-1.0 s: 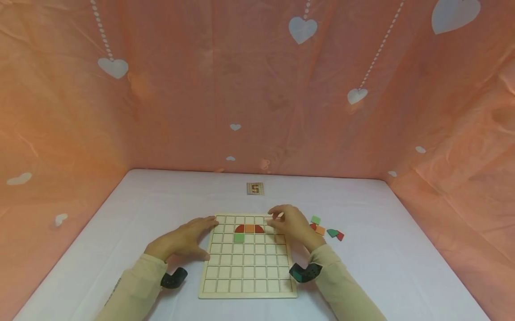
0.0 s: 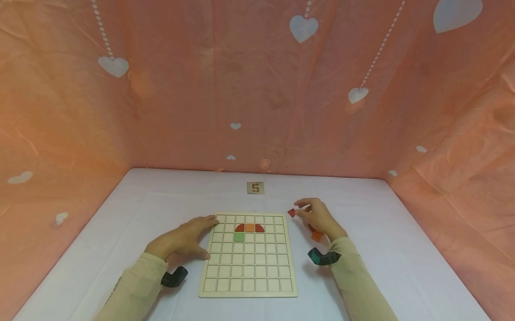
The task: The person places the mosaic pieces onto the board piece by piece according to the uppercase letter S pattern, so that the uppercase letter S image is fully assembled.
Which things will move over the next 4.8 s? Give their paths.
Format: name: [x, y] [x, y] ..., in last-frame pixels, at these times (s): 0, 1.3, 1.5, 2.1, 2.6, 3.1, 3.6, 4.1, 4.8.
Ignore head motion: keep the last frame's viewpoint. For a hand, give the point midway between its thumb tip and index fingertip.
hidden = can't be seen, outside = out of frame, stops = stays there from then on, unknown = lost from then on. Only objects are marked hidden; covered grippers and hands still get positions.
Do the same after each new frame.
red quarter-circle mosaic piece: [292, 213] [294, 212] [292, 211] [285, 211] [275, 218] [266, 220] [252, 234] [241, 242] [238, 245]
right hand: [291, 209] [289, 213] [287, 213] [282, 212] [273, 219] [264, 220] [250, 234] [239, 242] [235, 245]

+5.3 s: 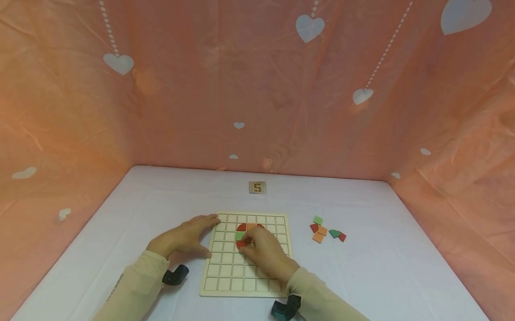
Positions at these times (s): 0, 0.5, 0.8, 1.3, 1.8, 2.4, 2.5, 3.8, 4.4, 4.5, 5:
right hand: [237, 247] [236, 247] [237, 248] [237, 248] [238, 248] [238, 247] [238, 248] [256, 224] [280, 205] [285, 203] [303, 209]

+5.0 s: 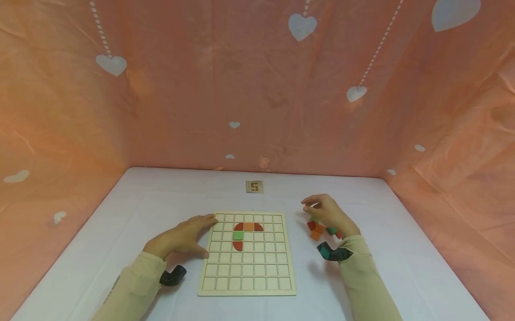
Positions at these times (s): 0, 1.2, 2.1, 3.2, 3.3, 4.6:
orange square mosaic piece: [319, 229] [320, 228] [301, 217] [263, 231] [260, 233] [248, 245]
right hand: [300, 207] [318, 231] [300, 219] [260, 232] [258, 233] [245, 246]

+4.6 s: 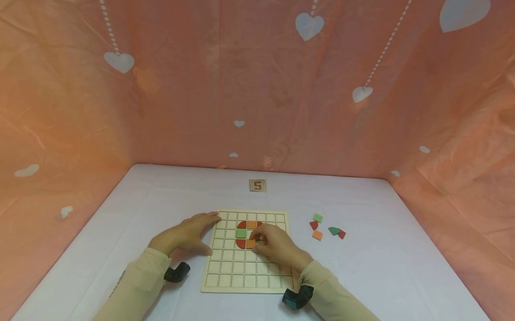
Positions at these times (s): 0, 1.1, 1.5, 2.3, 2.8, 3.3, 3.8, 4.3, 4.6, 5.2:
dark green quarter-circle mosaic piece: [334, 230] [334, 230] [334, 230] [334, 230] [334, 230] [335, 231] [331, 226] [324, 217] [313, 217] [299, 221]
right hand: [248, 244] [246, 242] [255, 234] [295, 215] [319, 222] [332, 231] [329, 226] [318, 218] [309, 218] [295, 220]

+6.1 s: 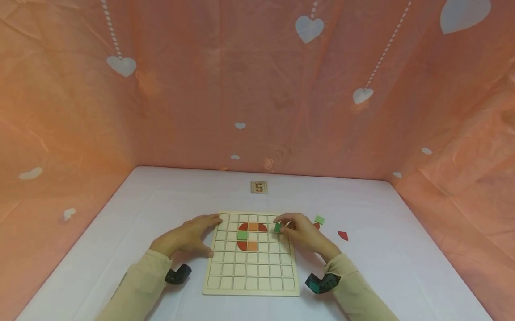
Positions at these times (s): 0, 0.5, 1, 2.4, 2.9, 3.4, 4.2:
dark green quarter-circle mosaic piece: [278, 227] [268, 237] [264, 244] stops
right hand: [274, 228] [264, 238] [259, 244] [258, 246] stops

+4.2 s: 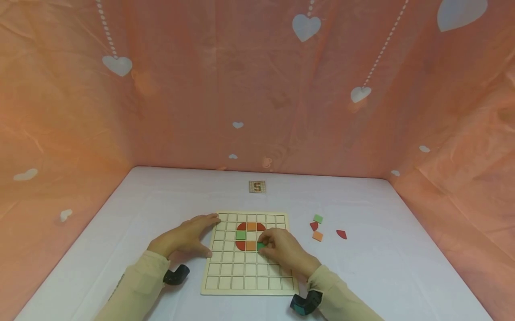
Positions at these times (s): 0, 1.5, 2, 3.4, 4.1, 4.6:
light green square mosaic piece: [318, 218] [318, 218] [318, 218] [318, 217] [300, 219] [288, 226]
right hand: [255, 248] [299, 212] [314, 218] [315, 220] [298, 222] [286, 229]

